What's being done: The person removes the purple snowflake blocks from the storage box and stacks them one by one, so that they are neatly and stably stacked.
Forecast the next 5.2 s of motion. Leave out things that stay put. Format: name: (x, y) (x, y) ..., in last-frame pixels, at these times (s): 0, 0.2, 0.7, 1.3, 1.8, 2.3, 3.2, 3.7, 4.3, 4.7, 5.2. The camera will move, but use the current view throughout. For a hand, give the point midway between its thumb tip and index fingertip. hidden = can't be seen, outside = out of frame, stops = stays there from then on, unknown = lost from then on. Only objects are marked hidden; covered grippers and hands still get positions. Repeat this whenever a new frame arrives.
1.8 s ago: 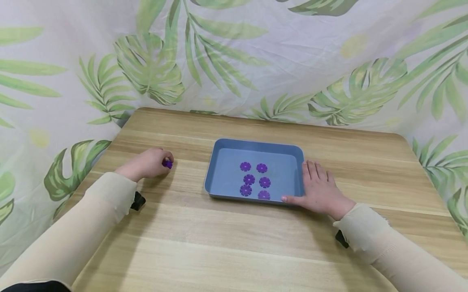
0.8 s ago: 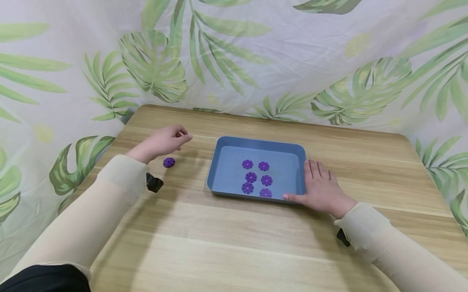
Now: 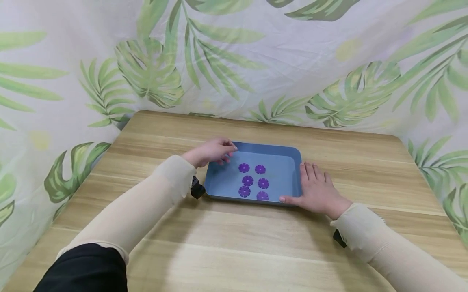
purple snowflake block: (244, 168) (244, 168) (244, 168) (244, 168) (239, 168) (238, 156) (222, 150) (205, 145) (176, 146) (164, 150) (159, 159)
left hand: (228, 150) (234, 154) (233, 164) (235, 169) (231, 168) (227, 155) (210, 150) (192, 146) (166, 146) (153, 151) (149, 160)

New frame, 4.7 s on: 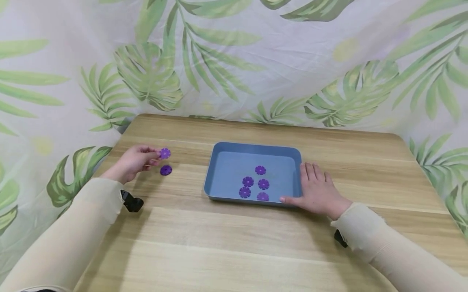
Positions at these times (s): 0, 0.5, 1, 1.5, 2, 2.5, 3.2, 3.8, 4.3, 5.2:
purple snowflake block: (165, 153) (160, 162) (163, 167) (165, 168) (166, 169) (167, 169) (169, 167) (167, 167) stops
left hand: (154, 154) (150, 163) (151, 167) (153, 167) (154, 167) (154, 168) (167, 169) (164, 169) (164, 169) (187, 145)

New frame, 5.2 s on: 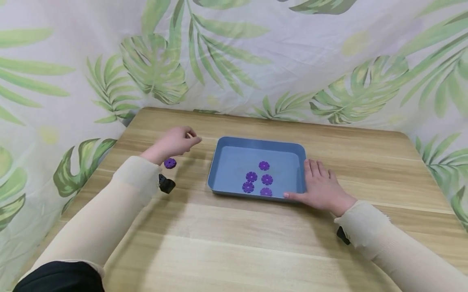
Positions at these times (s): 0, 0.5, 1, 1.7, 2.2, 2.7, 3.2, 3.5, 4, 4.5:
purple snowflake block: (264, 165) (264, 165) (264, 165) (264, 165) (264, 166) (264, 164) (263, 156) (256, 146) (237, 139) (221, 137)
left hand: (191, 139) (219, 136) (245, 140) (255, 160) (256, 165) (254, 164) (252, 153) (245, 143) (226, 138) (209, 137)

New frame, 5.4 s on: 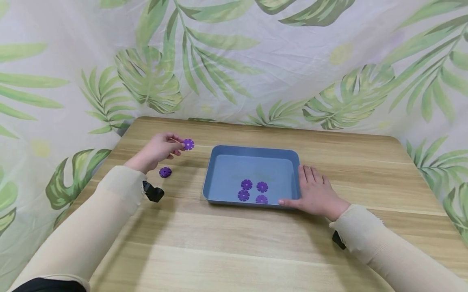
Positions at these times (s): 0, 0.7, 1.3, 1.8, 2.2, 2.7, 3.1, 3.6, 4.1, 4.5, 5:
purple snowflake block: (188, 144) (167, 155) (159, 166) (161, 171) (163, 171) stops
left hand: (177, 144) (155, 155) (148, 167) (150, 170) (151, 170) (151, 170) (151, 170) (160, 172) stops

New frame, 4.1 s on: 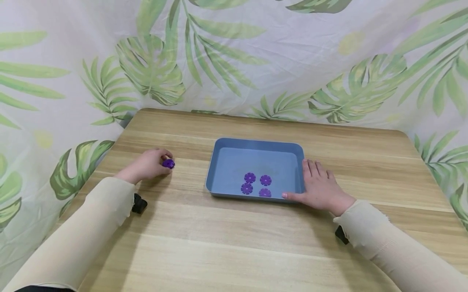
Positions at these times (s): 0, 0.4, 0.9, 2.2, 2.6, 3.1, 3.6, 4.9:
purple snowflake block: (250, 178) (250, 178) (250, 178) (250, 178) (250, 178) (250, 178) (251, 177) (242, 157)
left hand: (165, 163) (165, 164) (165, 164) (226, 147) (239, 162) (242, 173) (243, 178) (229, 156)

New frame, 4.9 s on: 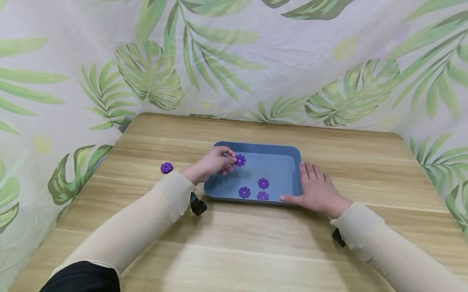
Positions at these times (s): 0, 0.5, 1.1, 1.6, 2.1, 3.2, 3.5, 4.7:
purple snowflake block: (240, 161) (226, 153) (195, 149) (172, 144) (161, 152) (164, 165) stops
left hand: (227, 160) (214, 153) (184, 150) (163, 146) (149, 151) (151, 164) stops

